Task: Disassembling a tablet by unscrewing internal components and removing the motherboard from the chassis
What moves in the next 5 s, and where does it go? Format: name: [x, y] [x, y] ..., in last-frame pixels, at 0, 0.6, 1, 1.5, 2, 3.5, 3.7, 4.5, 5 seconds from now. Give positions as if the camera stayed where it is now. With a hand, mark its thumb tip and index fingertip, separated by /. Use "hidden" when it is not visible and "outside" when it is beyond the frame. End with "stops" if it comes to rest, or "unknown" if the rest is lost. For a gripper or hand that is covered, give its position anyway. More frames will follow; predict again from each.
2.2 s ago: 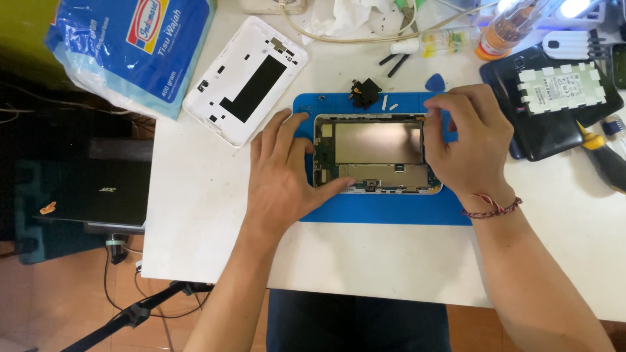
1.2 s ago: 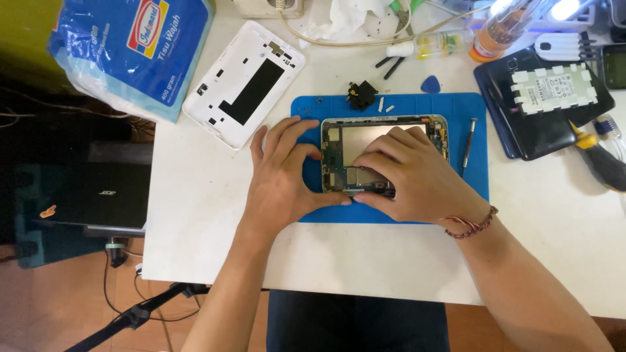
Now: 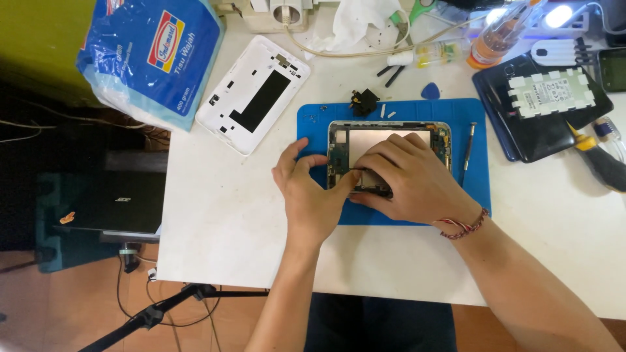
blue tablet motherboard: [368, 181] [367, 181] [366, 182] [365, 181] [363, 180] [360, 180] [360, 180] [381, 181] [372, 179]
left hand: [356, 177]/[328, 166] [353, 175]/[325, 169] [355, 179]/[326, 172] [319, 162]/[327, 169] [321, 161]/[333, 170] [323, 154]/[322, 162] stops
right hand: [349, 195]/[355, 166] [350, 197]/[356, 170] [348, 199]/[355, 169] [350, 198]/[357, 169] [348, 196]/[355, 170] [354, 190]/[358, 172] [353, 192]/[357, 170] [385, 192]/[390, 167] [374, 190]/[385, 187]

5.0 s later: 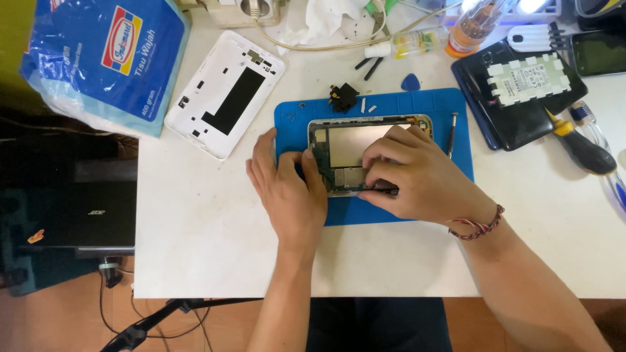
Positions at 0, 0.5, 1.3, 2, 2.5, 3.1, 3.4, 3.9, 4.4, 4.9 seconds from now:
blue tablet motherboard: [355, 178] [358, 177] [355, 176] [354, 171] [348, 187] [348, 185] [346, 177] [353, 176] [375, 175] [371, 179]
left hand: [303, 152]/[305, 160] [304, 151]/[304, 164] [304, 152]/[305, 163] [291, 154]/[302, 165] [283, 156]/[301, 164] [284, 159]/[296, 158] [288, 157]/[297, 158] [306, 154]/[313, 174] [314, 151]/[321, 181] [317, 160]/[319, 186]
right hand: [358, 189]/[369, 185] [357, 192]/[379, 184] [357, 208]/[378, 188] [362, 190]/[363, 163] [351, 199]/[352, 179] [352, 193]/[351, 174] [353, 195]/[348, 166] [353, 199]/[351, 163] [555, 90]/[499, 74] [465, 125]/[461, 128]

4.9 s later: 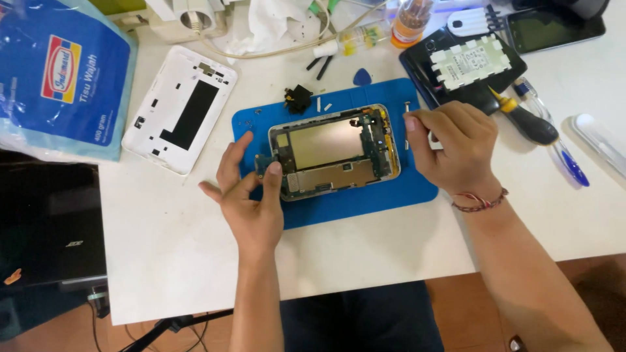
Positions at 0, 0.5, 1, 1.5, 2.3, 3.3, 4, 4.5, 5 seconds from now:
blue tablet motherboard: [331, 177] [320, 177] [302, 168] [281, 104] [316, 114] stops
left hand: [274, 165]/[281, 190] [258, 167]/[275, 193] [229, 174]/[246, 173] [192, 111]/[209, 103] [247, 92]/[262, 108] stops
right hand: [409, 114]/[408, 118] [404, 115]/[408, 119] [395, 127]/[395, 123] [387, 139]/[386, 141] [374, 142]/[379, 141] [380, 150]/[384, 148] [376, 151]/[381, 147] [377, 151]/[381, 151] [383, 148]/[383, 148]

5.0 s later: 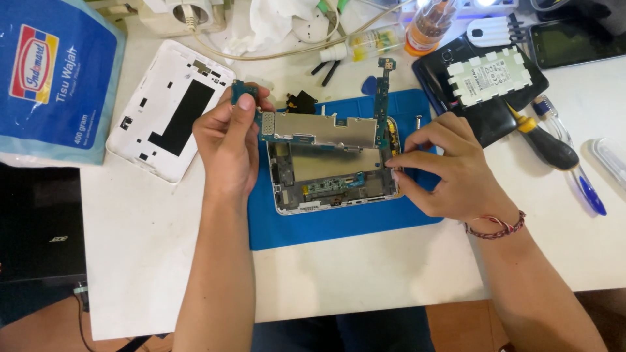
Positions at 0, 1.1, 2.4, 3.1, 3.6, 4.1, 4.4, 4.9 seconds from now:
blue tablet motherboard: [324, 130] [328, 142] [326, 140] [367, 77] [331, 101] [332, 93] [336, 100] [328, 116]
left hand: [250, 101]/[264, 121] [259, 105]/[271, 124] [254, 103]/[268, 123] [192, 99]/[253, 116] [217, 91]/[270, 89] [267, 113]/[271, 87] [281, 123]/[287, 97] [286, 126]/[292, 109]
right hand: [392, 168]/[392, 169] [373, 178]/[378, 152] [385, 161]/[383, 140] [439, 67]/[428, 47] [394, 115]/[390, 101] [390, 115]/[403, 66] [397, 109]/[399, 72] [391, 108]/[378, 84]

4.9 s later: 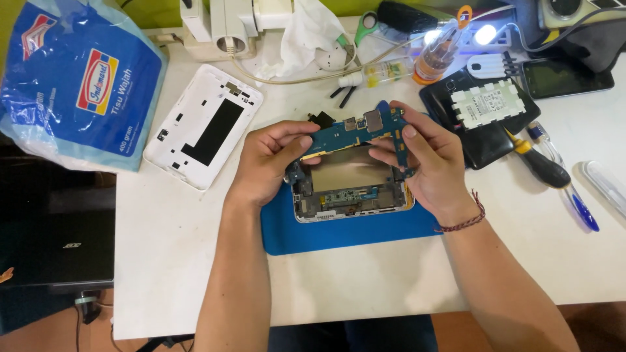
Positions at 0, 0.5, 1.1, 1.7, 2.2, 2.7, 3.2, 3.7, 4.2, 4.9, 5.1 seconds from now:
blue tablet motherboard: [348, 133] [314, 97] stops
small black flex cable: [376, 155] [376, 155] [376, 155] [376, 155] [380, 158] [378, 164] [375, 172] [371, 185] stops
left hand: [311, 141]/[316, 126] [271, 117]/[277, 105] stops
right hand: [404, 128]/[393, 107] [343, 218]/[355, 128] [350, 225]/[353, 134] [352, 194]/[358, 141] [374, 161]/[385, 143] [379, 154]/[377, 151] [401, 140]/[395, 138] [388, 153]/[380, 150] [385, 154]/[388, 142] [374, 160]/[393, 155] [375, 162]/[396, 156]

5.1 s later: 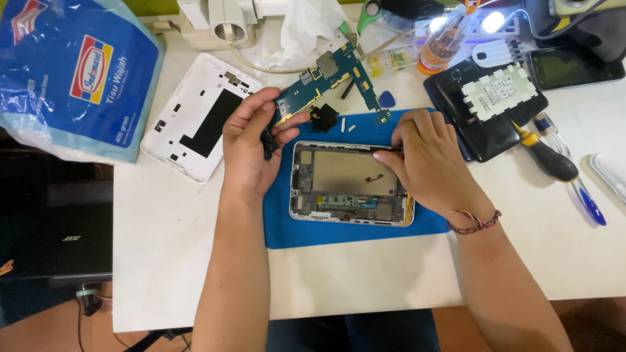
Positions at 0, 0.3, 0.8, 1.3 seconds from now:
white-edged tablet chassis: [352, 184] [350, 181] [344, 173] [349, 173]
blue tablet motherboard: [315, 84] [315, 84] [314, 83] [303, 73]
right hand: [377, 154]/[399, 148] [377, 151]/[391, 142] [380, 150]/[385, 125] [393, 136]/[393, 113]

